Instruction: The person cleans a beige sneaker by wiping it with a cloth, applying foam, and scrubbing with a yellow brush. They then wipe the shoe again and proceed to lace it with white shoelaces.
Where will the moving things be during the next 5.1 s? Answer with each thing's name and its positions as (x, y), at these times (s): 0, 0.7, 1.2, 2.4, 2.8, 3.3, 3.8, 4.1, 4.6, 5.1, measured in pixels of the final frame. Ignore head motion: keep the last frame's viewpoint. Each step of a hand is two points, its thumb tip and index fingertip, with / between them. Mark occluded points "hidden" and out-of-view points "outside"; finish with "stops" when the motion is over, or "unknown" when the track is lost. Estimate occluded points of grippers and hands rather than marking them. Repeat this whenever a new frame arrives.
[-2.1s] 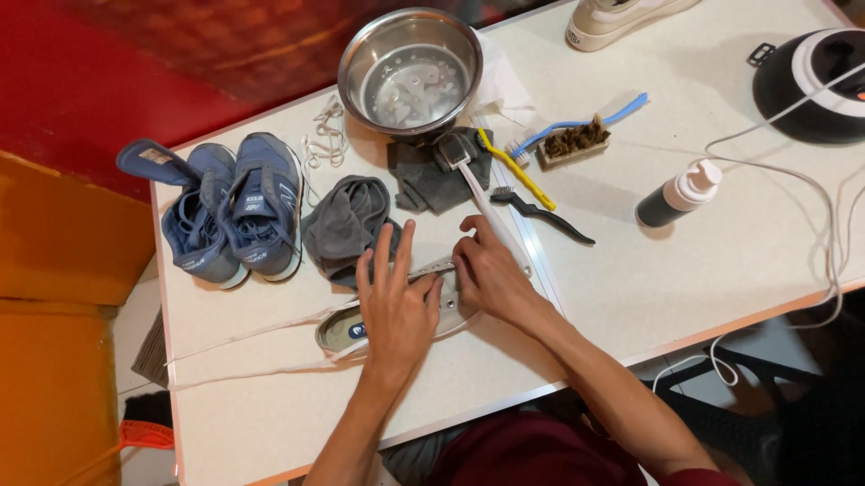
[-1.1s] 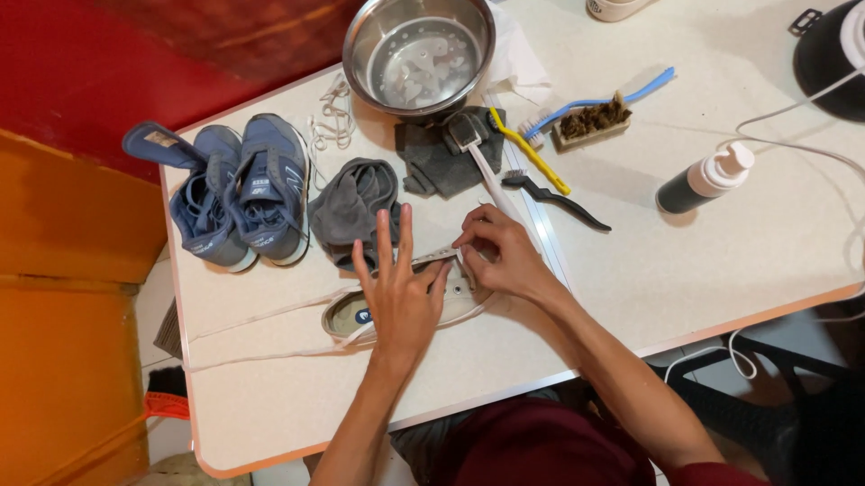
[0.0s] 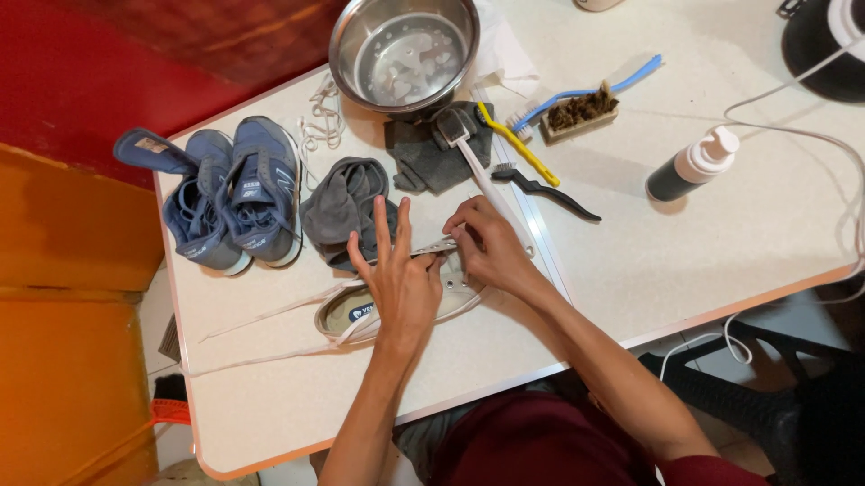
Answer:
beige sneaker: (447, 283) (427, 290) (422, 291) (442, 298) (448, 304) (450, 297) (454, 296) (450, 296) (462, 291) (460, 292)
white shoelace: (297, 305) (261, 319) (261, 319) (322, 302) (319, 324) (325, 312) (312, 312) stops
left hand: (441, 258)/(438, 262) (384, 280)/(379, 281) (372, 300)/(363, 291) (275, 310)/(278, 323) (284, 342)/(262, 309) (303, 321)/(281, 294) (228, 325)/(200, 314) (258, 320)/(223, 306) (421, 289)/(420, 266) (412, 294)/(411, 286)
right hand: (455, 235)/(447, 234) (454, 298)/(450, 254) (457, 325)/(435, 259) (480, 326)/(468, 252) (481, 338)/(466, 261) (467, 330)/(453, 288) (473, 326)/(466, 290) (502, 276)/(498, 261) (509, 261)/(515, 268) (519, 250)/(518, 259)

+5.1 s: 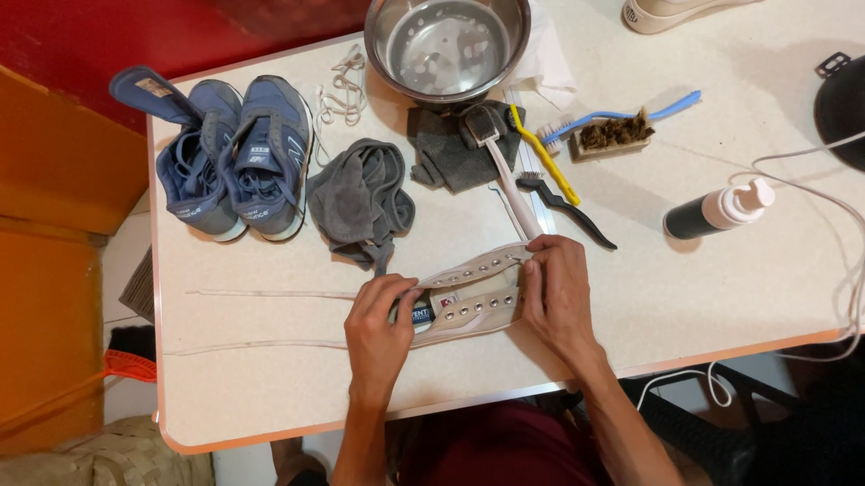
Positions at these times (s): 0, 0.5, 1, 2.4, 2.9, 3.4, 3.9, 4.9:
beige sneaker: (466, 296) (465, 299) (455, 302) (494, 316) (493, 316) (495, 315) (499, 316) (497, 301)
white shoelace: (304, 294) (299, 300) (272, 300) (323, 300) (322, 302) (322, 296) (333, 293) (601, 254)
left hand: (417, 290)/(416, 282) (381, 290)/(377, 303) (339, 295)/(350, 264) (218, 280)/(206, 251) (249, 296)/(239, 261) (231, 293)/(217, 262) (211, 327)/(213, 327) (547, 327)/(542, 314)
right hand: (533, 261)/(530, 270) (482, 322)/(512, 252) (485, 346)/(491, 251) (531, 358)/(549, 272) (532, 359)/(549, 276) (530, 357)/(549, 276) (550, 348)/(560, 268) (549, 343)/(540, 310)

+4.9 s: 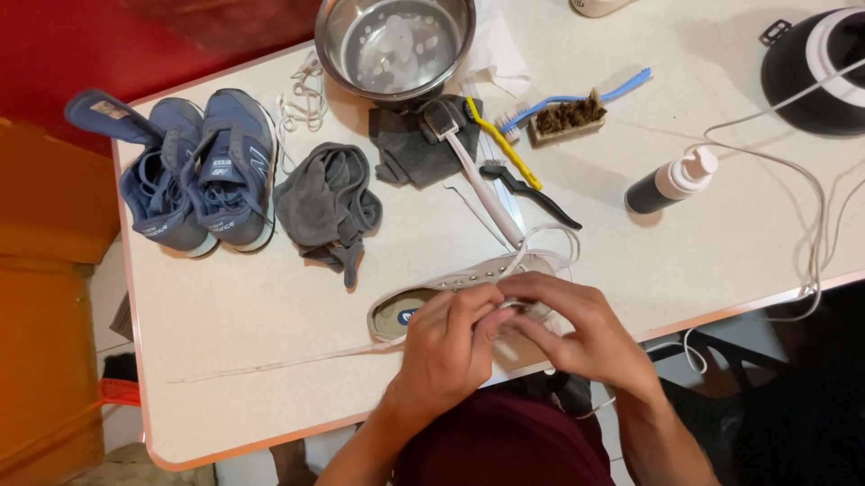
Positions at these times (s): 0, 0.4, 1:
beige sneaker: (453, 288) (479, 292) (471, 302)
left hand: (502, 309)/(497, 296) (513, 324)/(503, 297) (489, 322)/(503, 338)
right hand: (506, 325)/(495, 293) (567, 281)/(565, 269) (558, 294)/(526, 294)

